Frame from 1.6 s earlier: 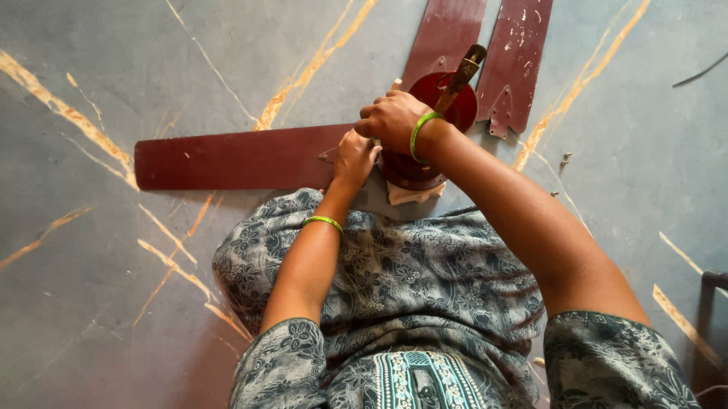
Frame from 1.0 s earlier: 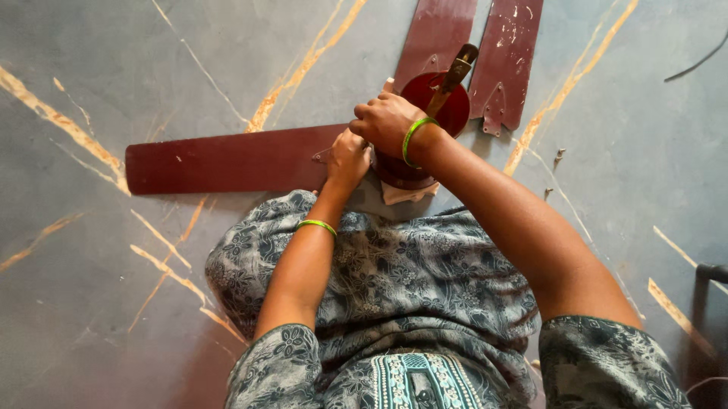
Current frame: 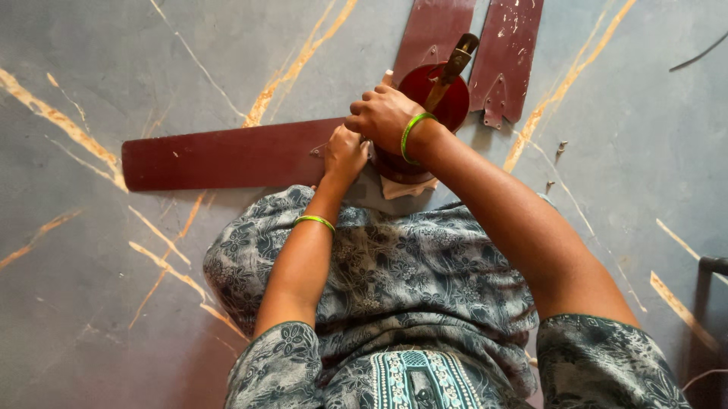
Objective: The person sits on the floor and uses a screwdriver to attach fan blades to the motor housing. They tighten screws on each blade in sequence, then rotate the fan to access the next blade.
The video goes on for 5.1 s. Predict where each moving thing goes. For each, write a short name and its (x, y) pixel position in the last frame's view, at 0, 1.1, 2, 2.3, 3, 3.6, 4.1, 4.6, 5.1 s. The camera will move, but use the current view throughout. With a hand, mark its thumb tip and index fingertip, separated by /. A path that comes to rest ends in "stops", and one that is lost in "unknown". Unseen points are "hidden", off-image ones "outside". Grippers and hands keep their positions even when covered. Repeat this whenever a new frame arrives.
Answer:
green-handled screwdriver: (363, 139) (364, 138) (363, 140) hidden hidden (390, 186) (387, 188) (379, 192) (379, 192)
left hand: (368, 142)/(363, 130) (368, 141)/(364, 130) (372, 143)/(362, 130) (370, 141)/(361, 132) (376, 159)/(368, 152) (374, 174)/(371, 169) (383, 182)/(380, 180) (389, 186)/(390, 190) (383, 186)/(383, 186)
right hand: (374, 135)/(361, 128) (374, 134)/(360, 124) (376, 137)/(362, 129) (371, 141)/(367, 136) (419, 183)/(415, 180) (410, 188)/(403, 180) (402, 192)/(400, 179) (399, 190)/(401, 183) (459, 156)/(462, 154)

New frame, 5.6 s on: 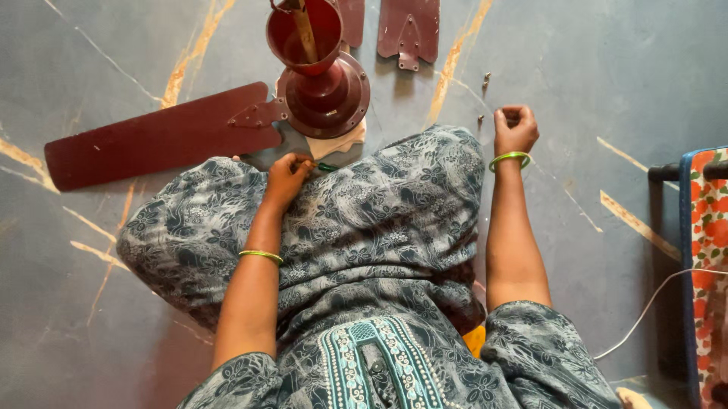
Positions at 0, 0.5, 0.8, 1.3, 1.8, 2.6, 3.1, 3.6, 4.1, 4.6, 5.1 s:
maroon fan blade: (164, 140) (164, 140) (164, 140) (164, 140) (164, 140) (164, 140) (146, 142) (63, 108) (68, 95) (266, 57) (385, 20)
left hand: (308, 162)/(310, 161) (311, 161)/(312, 160) (311, 163)/(313, 162) (309, 161)/(310, 159) (280, 151)/(282, 151) (255, 146)/(242, 147) (249, 140)/(241, 135) (238, 139)/(225, 127) (245, 160)/(239, 146) (290, 155)/(290, 149) (312, 125)/(309, 100)
right hand: (500, 110)/(505, 112) (489, 127)/(494, 125) (487, 126)/(493, 124) (485, 128)/(498, 119) (491, 85)/(499, 79) (378, 114)/(377, 110) (379, 117)/(376, 112) (376, 119)/(374, 114) (355, 141)/(352, 130) (353, 158)/(345, 133) (378, 123)/(386, 108)

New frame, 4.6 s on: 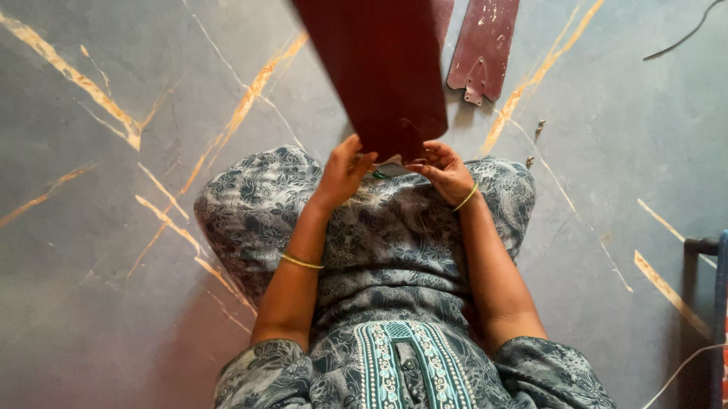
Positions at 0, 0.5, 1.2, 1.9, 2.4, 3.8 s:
maroon fan blade: (381, 62) (491, 51) (518, 25) (501, 22) (495, 26) (493, 23)
left hand: (373, 153)/(373, 148) (405, 129)/(409, 106) (370, 183)/(373, 176) (370, 188)/(372, 182) stops
right hand: (425, 169)/(423, 145) (453, 142)/(465, 130) (495, 101)/(508, 93) (486, 97)/(505, 88) (486, 98)/(506, 87) (390, 132)/(419, 88)

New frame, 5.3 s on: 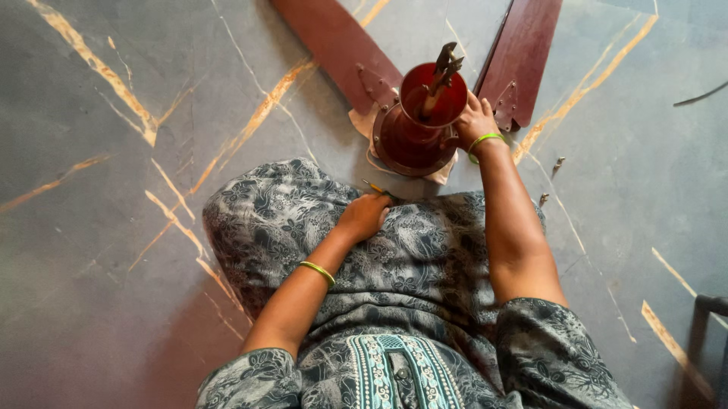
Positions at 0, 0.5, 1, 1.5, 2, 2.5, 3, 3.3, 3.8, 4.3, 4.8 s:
maroon fan motor housing: (417, 127) (415, 127) (425, 121) (430, 117) (427, 123) (425, 126) (425, 138) stops
maroon fan blade: (336, 48) (301, 50) (310, 47) (304, 52) (281, 104) (280, 124) (269, 132) stops
green-handled screwdriver: (383, 192) (383, 192) (383, 192) (383, 192) (383, 192) (383, 192) (400, 188) (400, 189) (404, 187) (386, 166) (370, 154)
left hand: (388, 209)/(387, 204) (361, 158)/(356, 149) (354, 124)/(343, 111) (352, 124)/(352, 113) (357, 146)/(355, 138) (365, 160)/(361, 154) (384, 192)/(391, 184) (383, 193)/(386, 185) (382, 188)/(385, 180) (386, 166)/(386, 162) (377, 146)/(377, 142)
right hand: (447, 147)/(444, 101) (447, 143)/(448, 101) (434, 171)/(452, 135) (435, 166)/(455, 130) (444, 165)/(454, 130) (440, 165)/(453, 140) (409, 190)/(406, 187) (411, 194)/(408, 189) (409, 195)/(411, 182) (393, 176)/(392, 168) (379, 149)/(383, 143)

